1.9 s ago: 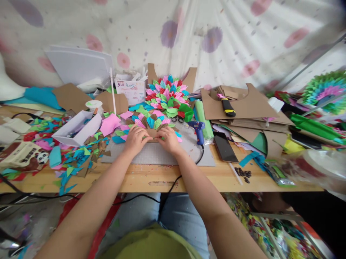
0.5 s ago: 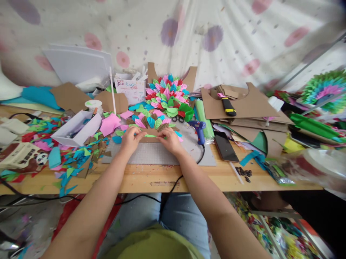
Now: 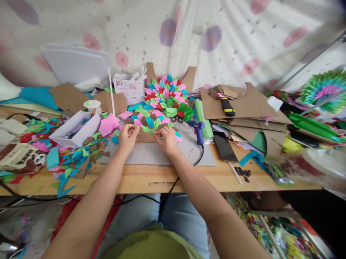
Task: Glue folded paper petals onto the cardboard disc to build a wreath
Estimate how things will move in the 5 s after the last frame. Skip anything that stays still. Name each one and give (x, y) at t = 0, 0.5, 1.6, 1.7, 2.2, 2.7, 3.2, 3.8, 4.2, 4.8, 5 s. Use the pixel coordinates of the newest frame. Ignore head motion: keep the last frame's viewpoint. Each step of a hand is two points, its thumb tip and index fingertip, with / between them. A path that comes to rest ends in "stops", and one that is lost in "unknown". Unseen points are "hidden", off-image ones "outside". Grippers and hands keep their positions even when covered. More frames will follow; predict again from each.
green paper petal: (148, 130) (146, 131) (144, 134) (144, 134) (136, 132) (146, 129) (147, 130) (146, 130) (146, 132) (141, 141) (140, 141)
left hand: (139, 127)/(136, 129) (143, 131)/(139, 129) (143, 133)/(137, 127) (143, 132)/(137, 127) (140, 131)/(137, 128) (144, 130)/(139, 127) (148, 134)/(142, 128) (146, 133)/(139, 125) (114, 126)/(110, 123) (119, 131)/(119, 128) (120, 131)/(121, 128)
right hand: (154, 134)/(156, 137) (151, 136)/(154, 137) (151, 136)/(152, 137) (151, 137)/(152, 137) (150, 139)/(148, 140) (152, 136)/(152, 136) (155, 134)/(156, 135) (153, 135)/(153, 135) (155, 136)/(154, 135) (150, 141)/(150, 141) (150, 141)/(149, 141)

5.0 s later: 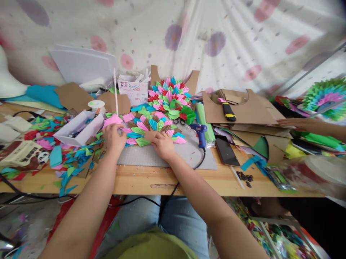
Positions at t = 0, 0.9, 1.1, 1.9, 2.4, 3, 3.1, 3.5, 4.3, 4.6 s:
green paper petal: (143, 142) (143, 141) (143, 141) (143, 141) (139, 136) (138, 135) (137, 134) (138, 134) (132, 132) (135, 134)
blue hot glue gun: (200, 132) (200, 132) (200, 132) (200, 132) (202, 130) (202, 130) (204, 131) (204, 132) (178, 130) (166, 128)
left hand: (123, 131)/(124, 128) (146, 142)/(147, 141) (146, 141)/(146, 141) (146, 142)/(146, 142) (142, 136)/(142, 136) (140, 134)/(140, 135) (140, 134)/(140, 135) (140, 134)/(139, 135) (134, 128)/(135, 129) (138, 133)/(139, 134)
right hand: (152, 143)/(151, 143) (150, 141)/(147, 138) (150, 141)/(147, 139) (158, 137)/(156, 137) (195, 125)/(205, 120) (199, 132)/(206, 128) (201, 133)/(209, 130) (201, 136)/(211, 134) (177, 139)/(177, 135) (163, 134)/(166, 136)

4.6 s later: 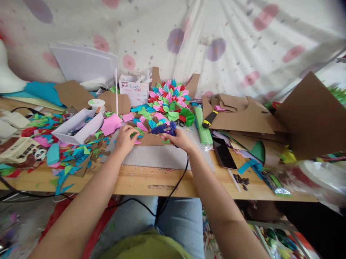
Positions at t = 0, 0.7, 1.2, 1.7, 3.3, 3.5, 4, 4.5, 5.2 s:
green paper petal: (135, 134) (132, 135) (132, 135) (132, 135) (131, 134) (134, 135) (141, 139) (141, 140) (141, 136)
blue hot glue gun: (165, 129) (161, 139) (161, 139) (161, 139) (180, 128) (197, 130) (195, 135) stops
left hand: (138, 133)/(138, 134) (136, 133)/(136, 133) (136, 133)/(136, 133) (136, 133)/(136, 133) (135, 132)/(135, 132) (138, 132)/(138, 133) (144, 139)/(144, 139) (142, 142)/(144, 142) (139, 135)/(138, 130)
right hand: (162, 135)/(166, 137) (158, 144)/(162, 142) (158, 144)/(164, 142) (158, 144)/(164, 142) (175, 130)/(178, 129) (191, 131)/(195, 131) (189, 128)/(190, 125) (149, 141)/(145, 141) (150, 139)/(149, 138)

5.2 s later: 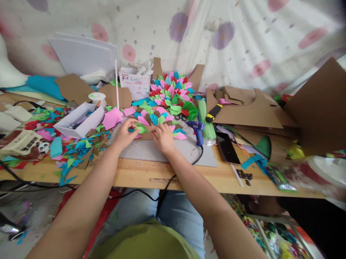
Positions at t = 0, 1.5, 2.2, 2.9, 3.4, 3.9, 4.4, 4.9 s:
green paper petal: (142, 129) (139, 137) stops
left hand: (139, 129)/(139, 123) (128, 126)/(127, 122) (137, 135)/(133, 123) (120, 117)/(119, 118) (141, 131)/(141, 131) (145, 137)/(145, 136) stops

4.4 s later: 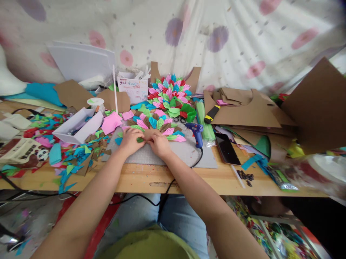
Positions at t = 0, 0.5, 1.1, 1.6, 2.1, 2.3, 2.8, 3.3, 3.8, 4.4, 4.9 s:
pink paper petal: hidden hidden hidden hidden hidden hidden hidden hidden (159, 107) (158, 131) (158, 131)
small stack of pink paper pieces: (159, 113) (159, 113) (159, 113) (159, 113) (159, 113) (159, 113) (159, 113) (159, 110) (158, 107) (156, 131) (153, 132)
left hand: (144, 141)/(144, 140) (145, 142)/(144, 142) (125, 127)/(125, 125) (122, 125)/(122, 127) (116, 125)/(118, 128) (119, 123)/(122, 125) (119, 118)/(121, 119) (117, 119)/(120, 120) (118, 119)/(121, 120) (154, 127)/(152, 123) (157, 129)/(154, 124)
right hand: (149, 141)/(148, 141) (149, 141)/(148, 141) (158, 133)/(159, 133) (162, 131)/(163, 134) (166, 131)/(165, 134) (167, 131)/(164, 132) (156, 116)/(155, 115) unknown

